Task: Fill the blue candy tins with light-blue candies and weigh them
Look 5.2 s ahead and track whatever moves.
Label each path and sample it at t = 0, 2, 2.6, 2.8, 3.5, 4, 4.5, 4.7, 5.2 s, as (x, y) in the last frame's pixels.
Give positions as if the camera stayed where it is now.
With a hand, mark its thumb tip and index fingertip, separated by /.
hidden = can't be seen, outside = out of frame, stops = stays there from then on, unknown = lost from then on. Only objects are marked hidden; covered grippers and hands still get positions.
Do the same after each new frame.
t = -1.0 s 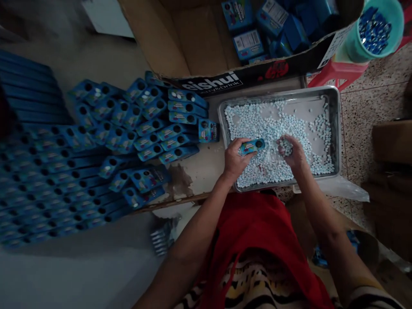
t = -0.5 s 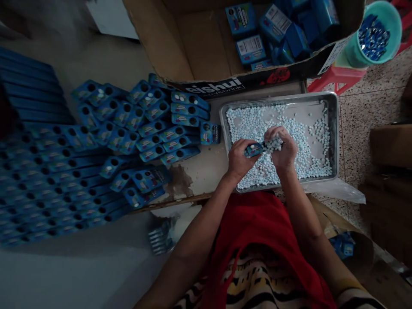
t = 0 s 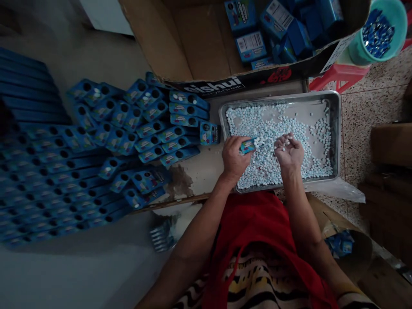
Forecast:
blue candy tin: (247, 147) (165, 171) stops
blue candy tin: (240, 14) (240, 14) (245, 22) outside (199, 92) (243, 140) (256, 163) (253, 176) (232, 148)
blue candy tin: (277, 18) (277, 18) (277, 18) (267, 17) (250, 71) (254, 149) (252, 171) (254, 185) (241, 157)
left hand: (254, 149)/(252, 142) (151, 176)/(133, 172) (247, 40)/(242, 8) (208, 12)/outside (177, 63)/(202, 81) (240, 126)/(248, 132) unknown
right hand: (290, 137)/(291, 139) (236, 121)/(231, 117) (274, 37)/(290, 19) (274, 41)/(276, 15) (250, 77)/(256, 87) (251, 139)/(256, 138) (256, 183)/(263, 158) (256, 197)/(255, 170) (282, 137)/(285, 123)

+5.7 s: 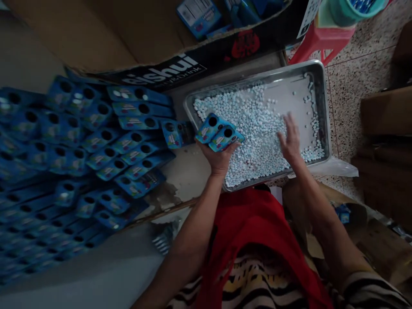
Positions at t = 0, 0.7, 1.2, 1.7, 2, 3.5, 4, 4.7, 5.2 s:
blue candy tin: (209, 128) (228, 109) (253, 106) (239, 126) (235, 128) hidden hidden (244, 124) (251, 125)
blue candy tin: (223, 138) (238, 121) (263, 123) (242, 140) (238, 141) hidden hidden (249, 136) (254, 138)
left hand: (238, 141)/(208, 128) (246, 121)/(228, 114) (255, 121)/(255, 116) (253, 148)/(231, 122) (254, 150)/(231, 124) unknown
right hand: (281, 136)/(286, 121) (260, 121)/(259, 108) (282, 121)/(270, 113) (294, 114)/(285, 118) (286, 112)/(271, 125) (259, 151)/(259, 144) (263, 124)/(263, 117) (290, 124)/(291, 126) (288, 114)/(289, 123)

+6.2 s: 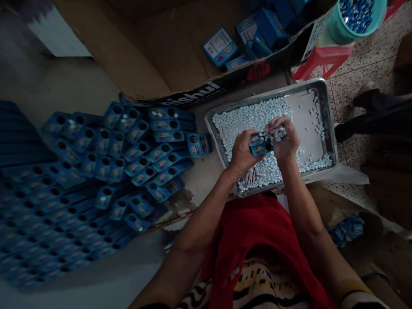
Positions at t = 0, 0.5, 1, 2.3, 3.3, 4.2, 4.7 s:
blue candy tin: (259, 140) (255, 139) (243, 138) (246, 149) (241, 149) (252, 136) (245, 135)
blue candy tin: (261, 150) (258, 149) (247, 148) (251, 157) (246, 158) stops
left hand: (262, 153)/(258, 134) (267, 153)/(257, 135) (257, 153)/(241, 133) (255, 160)/(245, 142) (247, 156)/(241, 145) (258, 140)/(256, 129) (251, 140)/(247, 130)
right hand: (288, 117)/(277, 130) (292, 136)/(269, 146) (255, 117)/(269, 102) (273, 122)/(260, 138) (263, 151)/(266, 151) (273, 103)/(268, 125) (278, 139)/(280, 141)

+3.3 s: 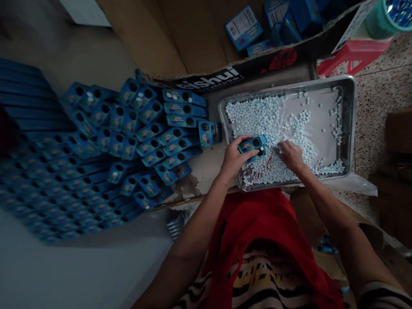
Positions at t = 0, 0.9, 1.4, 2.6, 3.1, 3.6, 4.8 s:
blue candy tin: (252, 143) (266, 132) (259, 130) (202, 171) stops
blue candy tin: (256, 154) (256, 155) (256, 155) (255, 154) (269, 128) (282, 133) (270, 142)
left hand: (257, 151)/(252, 139) (271, 136)/(271, 125) (263, 136)/(261, 124) (260, 157)/(253, 148) (287, 134)/(278, 122) (288, 137)/(277, 126) (270, 147)/(267, 137)
right hand: (274, 148)/(276, 148) (298, 100)/(287, 123) (292, 138)/(293, 141) (307, 149)/(311, 138) (283, 128)/(281, 118) (300, 124)/(299, 132) (313, 124)/(295, 139)

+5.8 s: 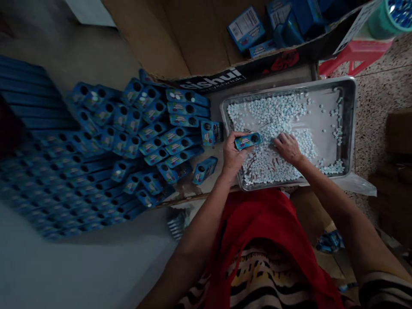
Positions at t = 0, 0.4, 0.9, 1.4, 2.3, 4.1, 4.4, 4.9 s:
blue candy tin: (247, 141) (255, 144) (259, 146) (257, 148) (224, 177) hidden hidden (169, 173)
blue candy tin: (246, 29) (246, 29) (246, 29) (246, 29) (246, 29) outside (180, 6) (253, 117)
blue candy tin: (279, 15) (279, 15) (279, 15) (279, 15) (279, 15) outside (273, 35) (278, 126)
left hand: (254, 146)/(246, 138) (255, 149)/(255, 140) (261, 151)/(258, 142) (260, 156)/(253, 146) (218, 187)/(207, 182) (224, 16)/outside (217, 66)/outside (263, 138)/(258, 116)
right hand: (270, 146)/(271, 144) (271, 150)/(264, 145) (272, 151)/(268, 143) (281, 148)/(284, 148) (272, 153)/(272, 146) (305, 5)/outside (275, 61)/(291, 37) (285, 134)/(285, 123)

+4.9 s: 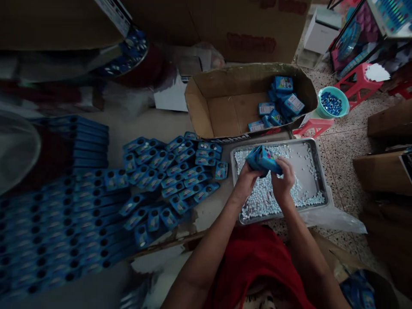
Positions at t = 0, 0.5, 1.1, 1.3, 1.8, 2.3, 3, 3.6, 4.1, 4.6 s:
blue candy tin: (255, 159) (244, 164) (234, 168) (237, 169) (242, 166) (262, 164) (263, 173) (260, 174) (253, 164) (235, 164)
blue candy tin: (270, 163) (246, 184) (244, 173) (247, 172) (253, 169) (269, 171) (265, 181) (263, 180) (257, 170) (242, 171)
right hand: (275, 168)/(274, 161) (258, 195)/(248, 189) (262, 163)/(261, 157) (283, 171)/(284, 162) (266, 177)/(266, 169) (279, 173)/(273, 170) (292, 162)/(284, 164) (287, 157)/(279, 166) (284, 162)/(275, 162) (255, 201)/(251, 181)

